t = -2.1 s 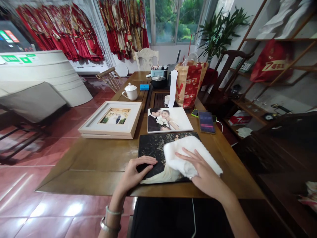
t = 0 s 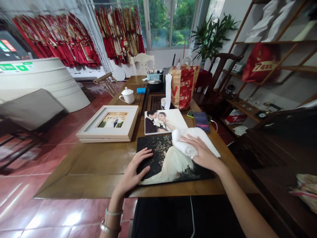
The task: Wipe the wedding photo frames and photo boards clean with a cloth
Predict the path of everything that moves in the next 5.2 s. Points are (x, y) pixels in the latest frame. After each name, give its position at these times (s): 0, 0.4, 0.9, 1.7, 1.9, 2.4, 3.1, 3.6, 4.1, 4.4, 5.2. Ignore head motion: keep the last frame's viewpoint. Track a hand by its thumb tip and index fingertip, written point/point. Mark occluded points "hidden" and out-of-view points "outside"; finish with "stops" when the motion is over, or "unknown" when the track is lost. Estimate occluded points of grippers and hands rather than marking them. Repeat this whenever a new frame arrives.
white folded cloth: (194, 143) (193, 150) (191, 157) (187, 176) (198, 153) (179, 160) (174, 160) (198, 160) (171, 168) (178, 186) (177, 173)
right hand: (192, 153)/(179, 141) (194, 166)/(175, 150) (196, 172)/(176, 160) (195, 199)/(172, 185) (200, 167)/(182, 153) (186, 179)/(163, 159) (174, 180)/(157, 159) (201, 178)/(180, 160) (172, 190)/(153, 167) (196, 218)/(161, 198) (192, 195)/(166, 177)

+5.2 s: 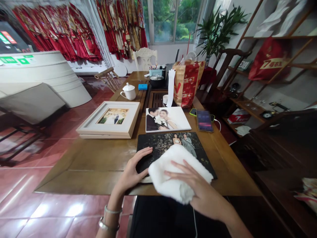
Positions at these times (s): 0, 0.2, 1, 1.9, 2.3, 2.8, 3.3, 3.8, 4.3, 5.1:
white folded cloth: (178, 173) (192, 148) (194, 140) (198, 142) (188, 165) (197, 145) (200, 166) (189, 144) (199, 151) (203, 173)
left hand: (152, 167)/(153, 151) (152, 167)/(154, 154) (152, 167)/(155, 155) (148, 160)/(154, 153) stops
right hand: (193, 196)/(166, 177) (190, 160)/(177, 143) (188, 148)/(181, 136) (197, 153)/(184, 139) (193, 185)/(169, 166) (193, 157)/(180, 141) (200, 186)/(179, 166) (189, 161)/(171, 145) (201, 165)/(183, 151) (210, 191)/(188, 176)

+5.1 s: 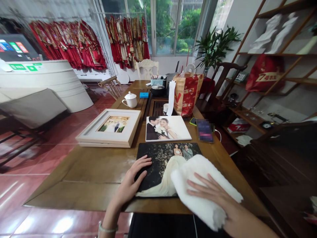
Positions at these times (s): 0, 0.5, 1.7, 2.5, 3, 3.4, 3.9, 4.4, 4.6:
white folded cloth: (205, 188) (190, 145) (178, 168) (169, 184) (192, 173) (160, 150) (198, 161) (173, 177) (178, 191)
right hand: (212, 210)/(189, 192) (189, 159)/(175, 146) (184, 190)/(161, 171) (172, 214)/(147, 187) (196, 193)/(177, 172) (163, 167)/(149, 153) (198, 176)/(182, 156) (179, 202)/(154, 177) (193, 218)/(163, 201)

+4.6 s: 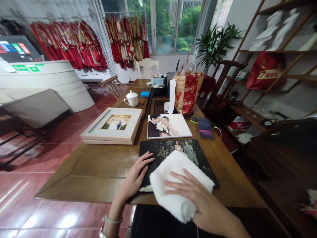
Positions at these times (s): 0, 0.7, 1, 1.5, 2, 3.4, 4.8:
white folded cloth: (180, 183) (180, 164) (187, 181) (174, 156) (193, 165) (190, 141) (185, 182)
left hand: (148, 166)/(155, 160) (147, 166)/(151, 154) (148, 166)/(152, 155) (147, 166)/(149, 150) (149, 167)/(155, 156) (148, 166)/(156, 158) (148, 166)/(156, 159)
right hand: (194, 208)/(166, 193) (182, 186)/(162, 163) (195, 203)/(171, 180) (172, 173)/(157, 154) (198, 186)/(176, 166) (188, 152)/(175, 140) (192, 205)/(166, 181)

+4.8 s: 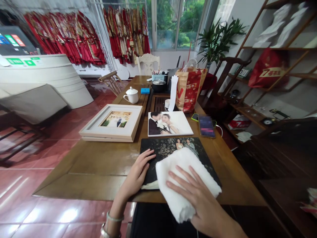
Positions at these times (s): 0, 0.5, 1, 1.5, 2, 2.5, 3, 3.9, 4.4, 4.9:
white folded cloth: (186, 180) (182, 140) (179, 181) (178, 160) (172, 191) (179, 145) (182, 148) (193, 185) (192, 163) (211, 179)
left hand: (149, 164)/(156, 157) (148, 164)/(154, 153) (147, 163)/(153, 152) (147, 163)/(151, 150) (147, 163)/(152, 151) (153, 168)/(158, 159) stops
right hand: (193, 203)/(167, 180) (178, 152)/(168, 138) (193, 209)/(163, 186) (175, 173)/(165, 152) (187, 225)/(154, 201) (178, 159)/(164, 145) (184, 162)/(170, 147) (208, 218)/(176, 192) (193, 185)/(173, 162) (217, 199)/(199, 179)

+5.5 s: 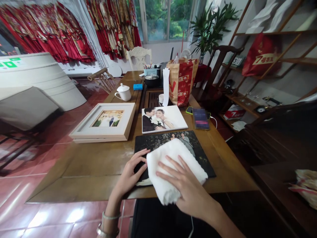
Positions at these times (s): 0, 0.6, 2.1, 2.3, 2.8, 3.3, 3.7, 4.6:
white folded cloth: (175, 169) (197, 148) (211, 169) (204, 157) (187, 190) (192, 142) (172, 180) (167, 170)
left hand: (147, 164)/(151, 162) (147, 164)/(152, 156) (146, 164)/(152, 157) (146, 164)/(153, 156) (147, 163)/(152, 157) (146, 164)/(153, 158) (145, 164)/(149, 150) (141, 160)/(147, 148)
right hand: (181, 195)/(155, 173) (193, 161)/(179, 143) (217, 189)/(198, 175) (205, 174)/(186, 158) (193, 223)/(174, 207) (189, 154)/(178, 140) (179, 208)/(152, 185) (172, 197)/(146, 176)

